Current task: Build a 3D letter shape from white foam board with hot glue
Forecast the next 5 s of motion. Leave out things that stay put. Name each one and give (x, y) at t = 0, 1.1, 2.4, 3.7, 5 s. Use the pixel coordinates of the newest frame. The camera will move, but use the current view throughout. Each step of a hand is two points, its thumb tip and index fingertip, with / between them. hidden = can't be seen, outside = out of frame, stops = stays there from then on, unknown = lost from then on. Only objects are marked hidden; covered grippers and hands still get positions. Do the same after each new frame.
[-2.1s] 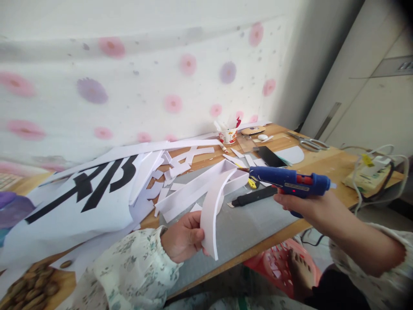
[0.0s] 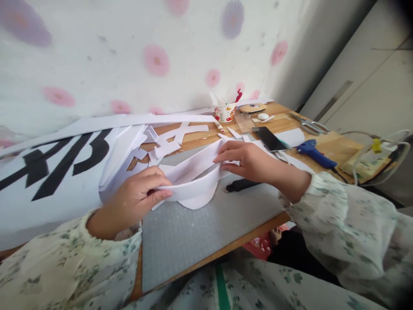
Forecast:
curved white foam strip: (192, 189) (200, 197) (202, 198) stops
left hand: (169, 189)/(170, 193) (178, 197)/(176, 203) (183, 195)/(181, 200) (188, 200)/(188, 202) (187, 197)/(190, 202)
right hand: (221, 168)/(212, 164) (219, 172)/(215, 178) (221, 175)/(215, 179) (219, 180)/(215, 185) (218, 188)/(211, 182)

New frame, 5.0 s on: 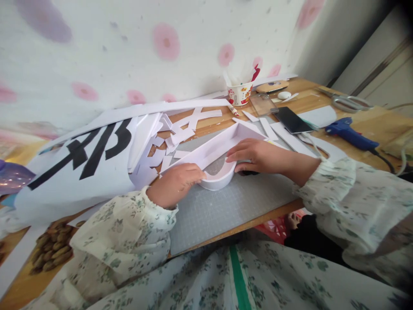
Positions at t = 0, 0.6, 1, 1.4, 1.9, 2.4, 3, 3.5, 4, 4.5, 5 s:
left hand: (204, 178)/(207, 183) (204, 178)/(209, 183) (203, 178)/(208, 183) (197, 177)/(207, 185) (198, 179)/(205, 186) (208, 185)/(206, 183) (207, 181)/(202, 187) (208, 182)/(202, 186) (203, 175)/(206, 178) stops
right hand: (234, 171)/(227, 165) (231, 170)/(229, 163) (232, 171)/(228, 164) (232, 171)/(228, 165) (232, 171)/(228, 164) (231, 171)/(226, 162) (235, 158)/(225, 158) (237, 157)/(221, 146) (237, 157)/(222, 148) (236, 158)/(222, 150) (237, 158)/(223, 151)

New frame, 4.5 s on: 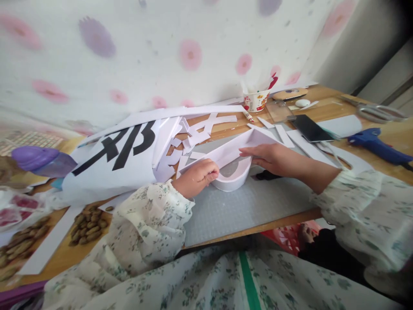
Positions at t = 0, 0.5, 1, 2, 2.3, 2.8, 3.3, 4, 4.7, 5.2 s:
left hand: (218, 173)/(215, 180) (219, 174)/(216, 182) (218, 174)/(219, 181) (227, 169)/(250, 162) (224, 170)/(253, 162) (223, 171)/(255, 162) (223, 170)/(253, 162) (223, 171)/(252, 161) stops

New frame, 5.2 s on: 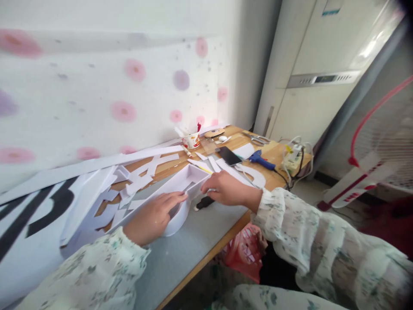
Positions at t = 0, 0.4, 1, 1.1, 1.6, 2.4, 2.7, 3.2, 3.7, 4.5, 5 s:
blue hot glue gun: (261, 160) (256, 158) (232, 163) (225, 164) (212, 183) stops
left hand: (164, 214)/(188, 198) (163, 214)/(189, 200) (170, 212)/(190, 200) (173, 210)/(190, 200) (176, 209)/(191, 200) (175, 209)/(191, 200) stops
right hand: (211, 193)/(204, 194) (254, 164)/(258, 161) unknown

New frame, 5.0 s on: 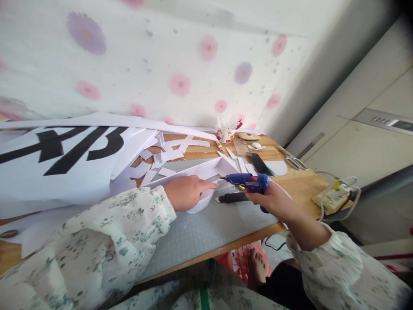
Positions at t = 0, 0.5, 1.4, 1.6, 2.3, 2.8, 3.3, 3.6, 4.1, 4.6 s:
blue hot glue gun: (250, 182) (244, 193) (238, 195) (238, 194) (243, 190) (240, 191) (237, 194) (237, 194) (245, 187) (242, 186)
right hand: (246, 194)/(246, 194) (248, 200)/(247, 200) (244, 202)/(240, 199) (244, 201)/(240, 198) (246, 197)/(244, 195) (245, 198)/(244, 198) (245, 202)/(242, 201) (244, 202)/(241, 201) (248, 197)/(248, 195) (245, 196)/(244, 193)

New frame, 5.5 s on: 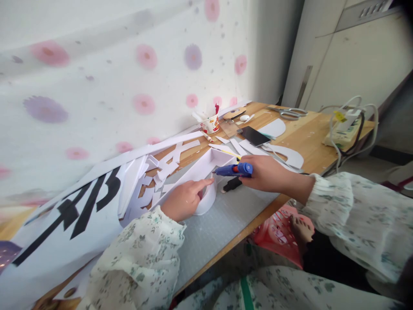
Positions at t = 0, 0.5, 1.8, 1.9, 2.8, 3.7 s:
blue hot glue gun: (237, 171) (237, 171) (258, 149) (263, 142) hidden hidden
right hand: (244, 177)/(242, 175) (243, 177)/(242, 176) (253, 160)/(255, 158) (254, 156)/(256, 152) unknown

